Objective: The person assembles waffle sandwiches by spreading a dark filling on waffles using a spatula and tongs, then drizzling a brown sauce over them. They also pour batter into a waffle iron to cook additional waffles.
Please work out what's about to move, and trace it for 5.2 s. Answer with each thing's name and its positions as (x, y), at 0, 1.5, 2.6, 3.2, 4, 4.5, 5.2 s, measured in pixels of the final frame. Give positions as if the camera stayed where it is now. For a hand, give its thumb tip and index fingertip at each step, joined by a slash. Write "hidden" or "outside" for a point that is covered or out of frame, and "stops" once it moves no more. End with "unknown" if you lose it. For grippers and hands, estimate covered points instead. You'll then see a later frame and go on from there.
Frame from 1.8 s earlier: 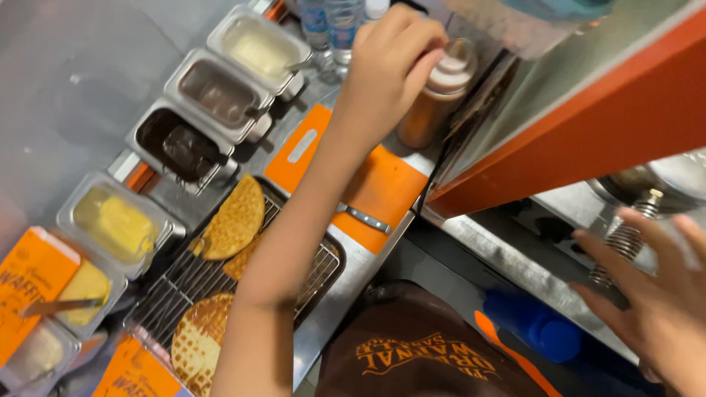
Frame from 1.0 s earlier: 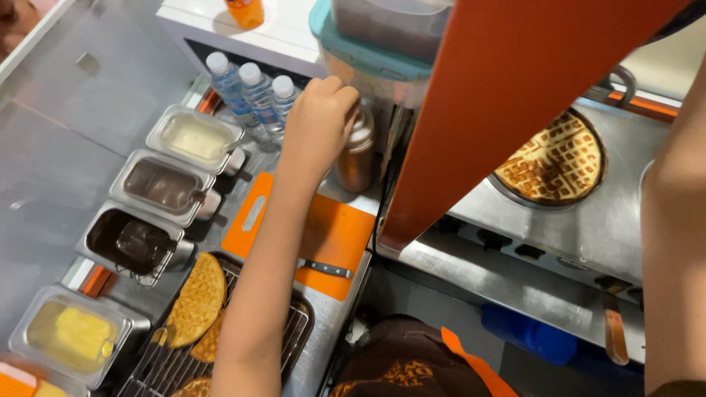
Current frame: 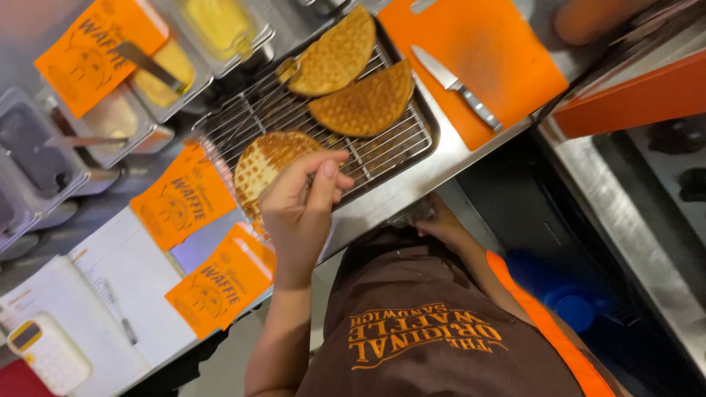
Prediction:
filled waffle with brown sauce: (276, 176) (276, 176) (276, 186) (279, 169) (281, 154) (328, 165) hidden
metal tongs: (248, 99) (248, 99) (234, 113) (379, 150) outside outside outside
left hand: (332, 160)/(342, 151) (329, 231)/(335, 199) (270, 202)/(225, 208) (311, 176)/(284, 150) (324, 183)/(312, 146) (408, 175)/(408, 136) outside
right hand: (415, 219)/(422, 200) (337, 252)/(339, 249) (262, 108)/(238, 99) (414, 166)/(405, 146) outside outside outside

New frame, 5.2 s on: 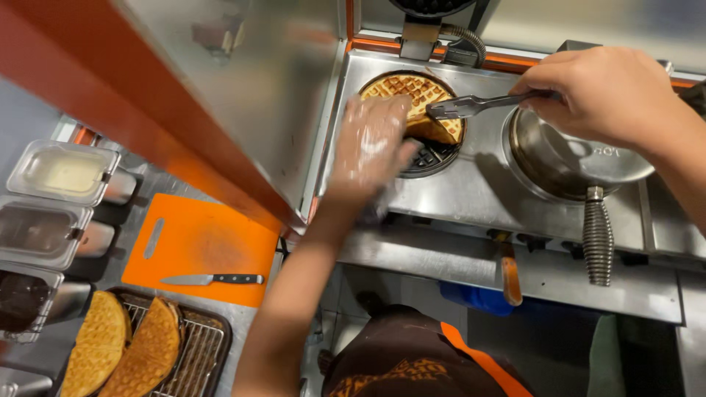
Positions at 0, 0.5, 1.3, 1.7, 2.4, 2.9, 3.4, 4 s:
plain round waffle: (414, 108) (462, 85) (307, 383) outside outside outside outside outside
metal tongs: (491, 103) (473, 91) (337, 347) (165, 396) outside outside (153, 395) (153, 395)
left hand: (406, 147)/(399, 123) (453, 68)/(456, 54) outside outside outside outside outside outside/(268, 393)
right hand: (529, 108)/(523, 95) (480, 96)/(496, 78) (341, 365)/(336, 349) outside outside outside outside outside/(283, 378)

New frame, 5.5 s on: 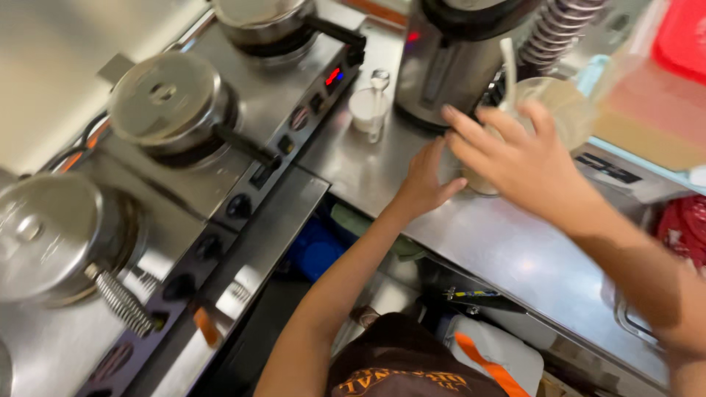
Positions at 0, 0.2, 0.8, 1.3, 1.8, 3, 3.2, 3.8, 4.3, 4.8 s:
clear plastic batter jug: (527, 132) (503, 116) (477, 104) (319, 244) (191, 355) (163, 342) (167, 336) (177, 334) (177, 331) (181, 327)
white plastic ladle: (509, 83) (509, 83) (479, 115) (359, 217) (259, 285) (162, 198) (141, 194) (124, 191) (143, 189) (114, 188)
left hand: (461, 183)/(448, 145) (470, 143)/(452, 131) (460, 187)/(424, 195) (360, 299)/(345, 326) (274, 369)/outside (253, 360)/(248, 390) (253, 358)/(249, 388) (257, 357)/(255, 381) stops
right hand: (483, 159)/(462, 138) (512, 60)/(500, 48) (531, 108)/(513, 100) (414, 169)/(390, 166) (328, 218)/(302, 215) (220, 154)/(213, 148) (206, 161)/(204, 156) (211, 162)/(197, 162) (210, 157)/(207, 152) (178, 163)/(178, 156)

